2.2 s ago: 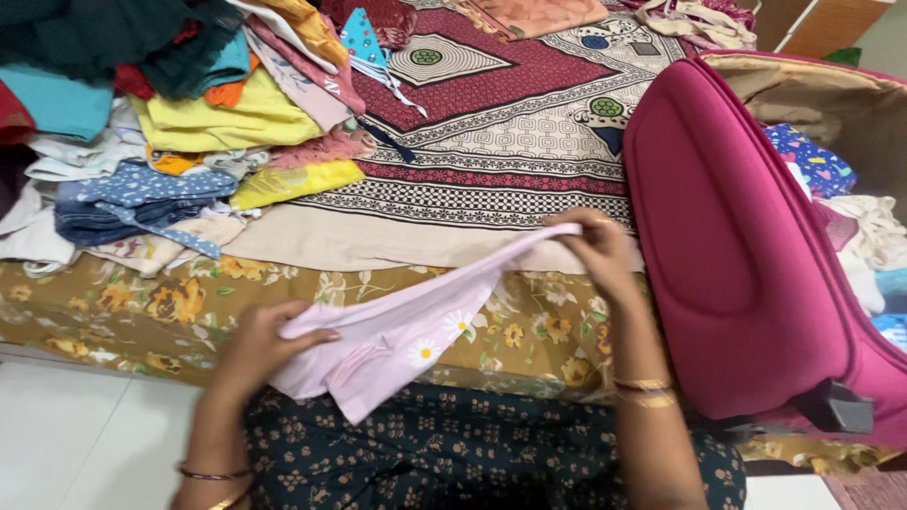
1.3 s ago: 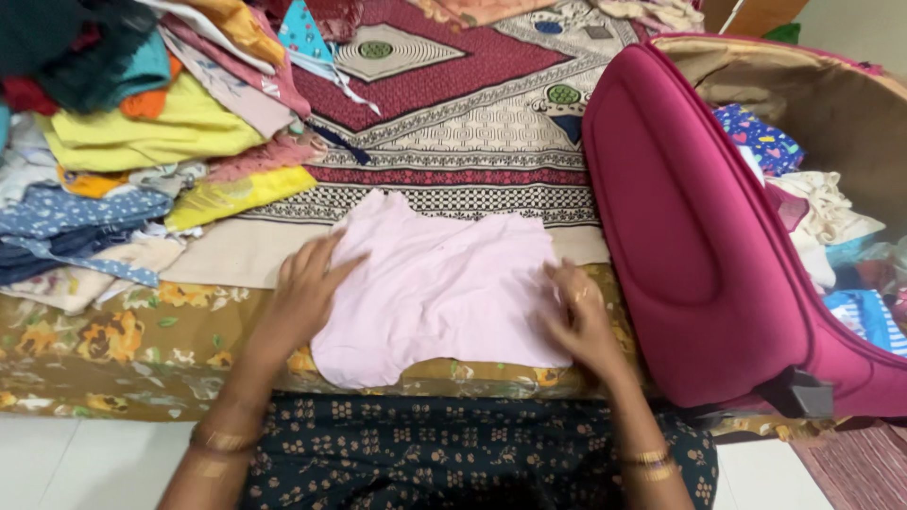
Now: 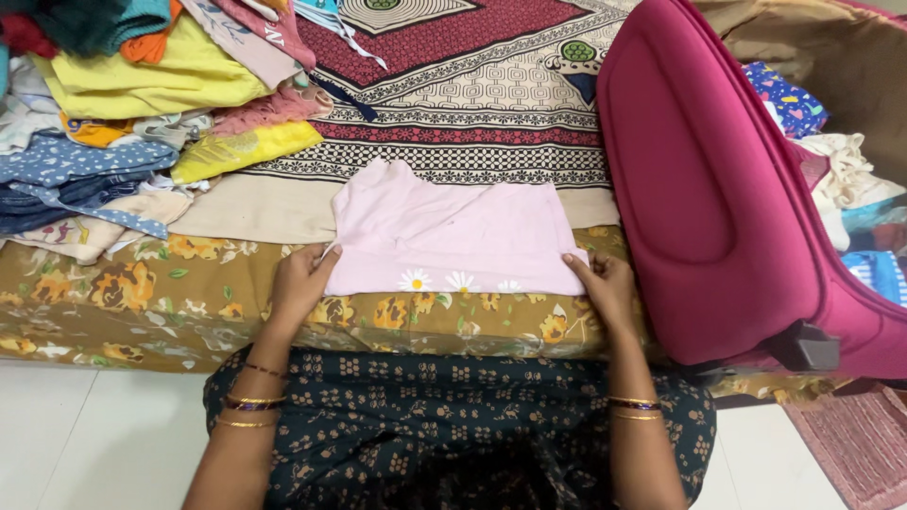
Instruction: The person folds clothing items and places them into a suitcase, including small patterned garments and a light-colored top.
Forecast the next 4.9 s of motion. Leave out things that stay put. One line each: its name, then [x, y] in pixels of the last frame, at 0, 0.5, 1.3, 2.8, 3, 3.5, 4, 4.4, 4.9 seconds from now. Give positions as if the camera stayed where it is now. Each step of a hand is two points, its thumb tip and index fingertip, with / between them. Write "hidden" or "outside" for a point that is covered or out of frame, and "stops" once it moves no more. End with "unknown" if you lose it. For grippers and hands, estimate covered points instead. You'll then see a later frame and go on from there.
light pink daisy-print top: [451, 238] [452, 237] [450, 232] [468, 250] [466, 254] [465, 251] [466, 260] [457, 262] [450, 264]
left hand: [335, 252]/[330, 267] [337, 254]/[331, 258] [424, 273]/[436, 251] [396, 211]/[359, 186] [406, 214]/[410, 169] [390, 192]/[399, 194] [375, 237]/[381, 240] [336, 272]/[336, 267] [539, 329]/[508, 249]
right hand: [569, 260]/[573, 269] [578, 244]/[580, 244] [464, 271]/[464, 251] [547, 217]/[575, 197] [542, 219]/[557, 190] [549, 218]/[559, 212] [575, 248]/[573, 238] [587, 246]/[593, 247] [562, 243]/[568, 246]

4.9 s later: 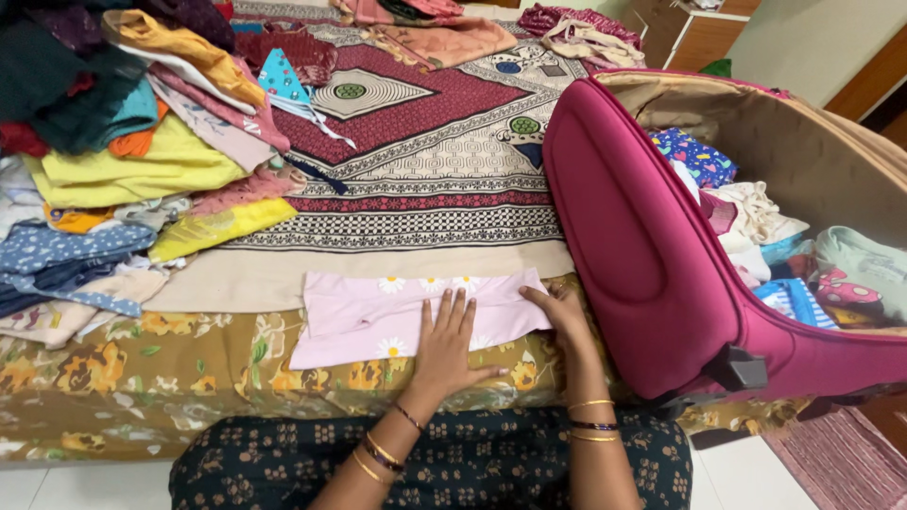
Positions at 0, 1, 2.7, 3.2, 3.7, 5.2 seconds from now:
light pink daisy-print top: [419, 317] [382, 313] [383, 319] [384, 319] [381, 318] [347, 306]
left hand: [507, 372]/[472, 299] [469, 384]/[457, 356] [449, 335]/[431, 294] [450, 336]/[432, 295] [449, 335]/[430, 295] [306, 357]/[342, 319]
right hand: [522, 290]/[529, 293] [429, 281]/[426, 298] [454, 277]/[455, 281] [456, 282]/[469, 273] [464, 351]/[472, 312] [311, 334]/[310, 296]

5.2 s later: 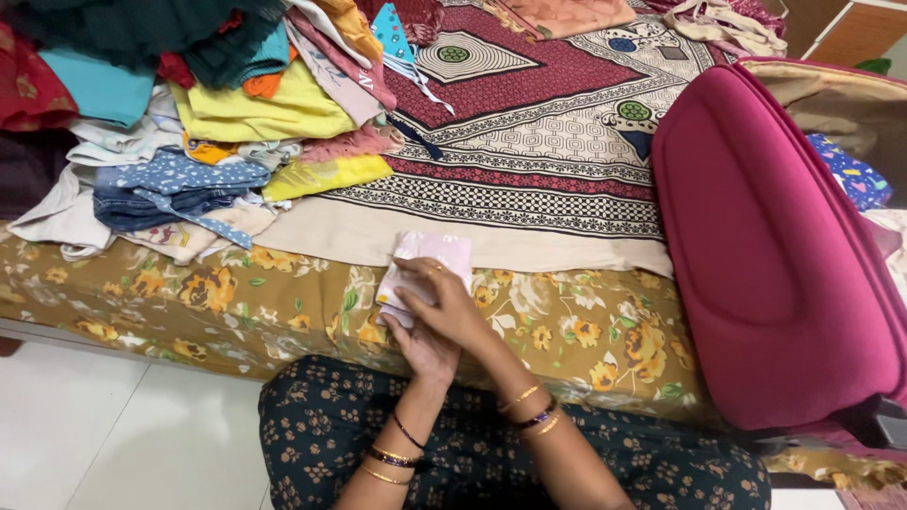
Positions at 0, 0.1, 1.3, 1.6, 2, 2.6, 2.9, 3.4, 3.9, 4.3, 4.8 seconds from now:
light pink daisy-print top: [425, 272] [422, 277] [427, 283] [427, 279] [423, 271] [472, 331] [573, 337] outside outside stops
left hand: [384, 315]/[420, 284] [395, 311]/[426, 283] [426, 322]/[440, 313] [412, 349]/[418, 332] [385, 330]/[390, 309] [433, 324]/[435, 304] [453, 327]/[455, 306] [455, 326]/[454, 297] [443, 325]/[443, 296] [497, 299]/[499, 273] [482, 278]/[493, 265]
right hand: [397, 295]/[399, 257] [411, 294]/[417, 248] [474, 262]/[494, 233] [417, 320]/[433, 256] [413, 330]/[405, 275] [495, 304]/[492, 308] [619, 341]/[623, 330] outside outside [709, 333]/[719, 298] [600, 282]/[603, 267]

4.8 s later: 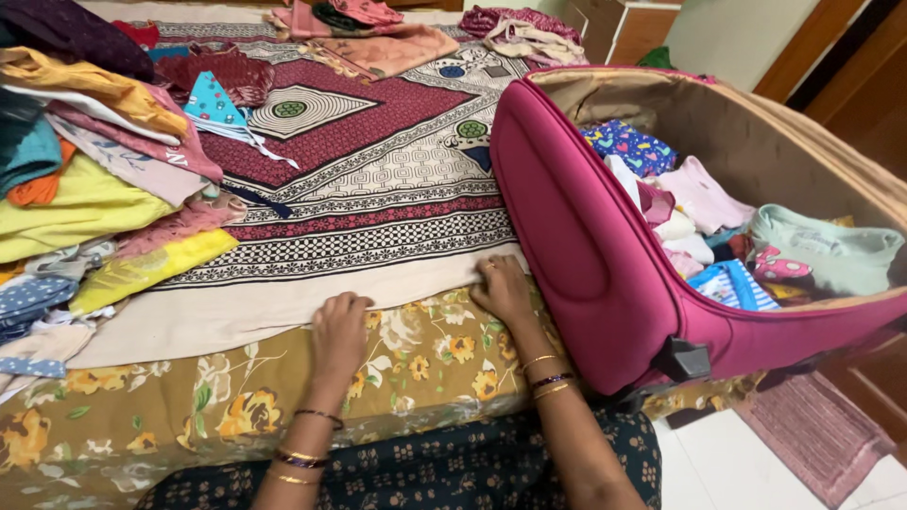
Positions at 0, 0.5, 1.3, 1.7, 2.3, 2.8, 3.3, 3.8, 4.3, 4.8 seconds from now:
light blue white-speckled garment: [28, 297] [28, 297] [28, 297] [28, 297] [28, 297] [28, 297] [28, 297] [28, 297] [28, 297] outside
left hand: [363, 316]/[370, 301] [274, 319]/[283, 302] [274, 329]/[276, 323] [269, 331]/[270, 322] [269, 332]/[271, 325] [272, 345]/[278, 333] [265, 363]/[267, 366] [210, 374]/[220, 374] [46, 290]/[40, 276] [96, 277]/[78, 271]
right hand: [478, 287]/[477, 273] [490, 270]/[484, 264] [493, 274]/[491, 268] [474, 276]/[477, 258] [505, 259]/[508, 245] [523, 281]/[519, 281] [534, 338]/[530, 340] [437, 309]/[441, 274] [440, 319]/[435, 315] [440, 317]/[435, 315]

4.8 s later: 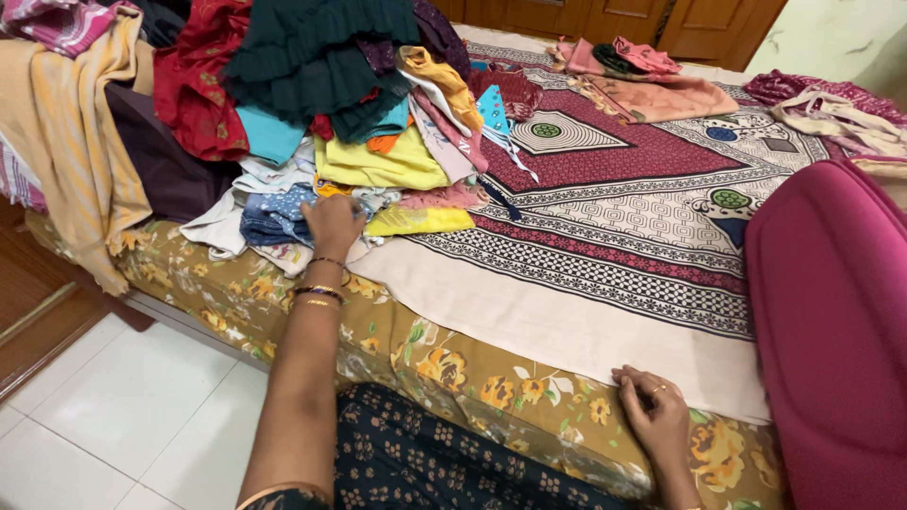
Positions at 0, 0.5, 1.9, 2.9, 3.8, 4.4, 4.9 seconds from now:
light blue white-speckled garment: [300, 207] [461, 241] [546, 352] [566, 392] [827, 431] outside outside
left hand: [362, 218]/[354, 210] [453, 174]/[449, 172] [503, 332]/[490, 309] [512, 355]/[514, 321] [563, 379]/[574, 357] [524, 361]/[528, 340] [492, 354]/[494, 338]
right hand: [624, 381]/[617, 376] [630, 388]/[625, 380] [570, 326]/[580, 300] [596, 406]/[590, 383] [819, 456]/[834, 409] outside outside

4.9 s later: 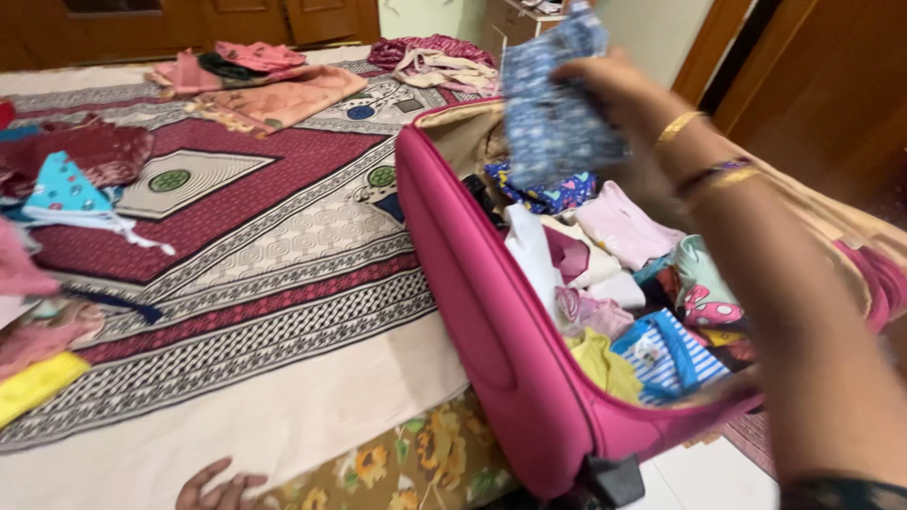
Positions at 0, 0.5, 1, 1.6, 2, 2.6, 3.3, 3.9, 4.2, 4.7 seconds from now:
light blue white-speckled garment: [556, 111] [483, 206] hidden hidden hidden hidden hidden hidden hidden hidden
small blue denim jeans: outside outside outside outside outside outside outside [246, 421] [272, 415] outside
left hand: [237, 473]/[234, 450] [235, 488]/[223, 478] [261, 445]/[255, 430] [183, 489]/[172, 476] outside outside unknown
right hand: [557, 77]/[568, 83] [483, 213]/[497, 185] [475, 36]/[481, 22] [276, 400]/[309, 352] [277, 430]/[302, 382] [277, 435]/[299, 392] outside/[269, 423] [384, 403]/[385, 369] [357, 438]/[333, 406] outside

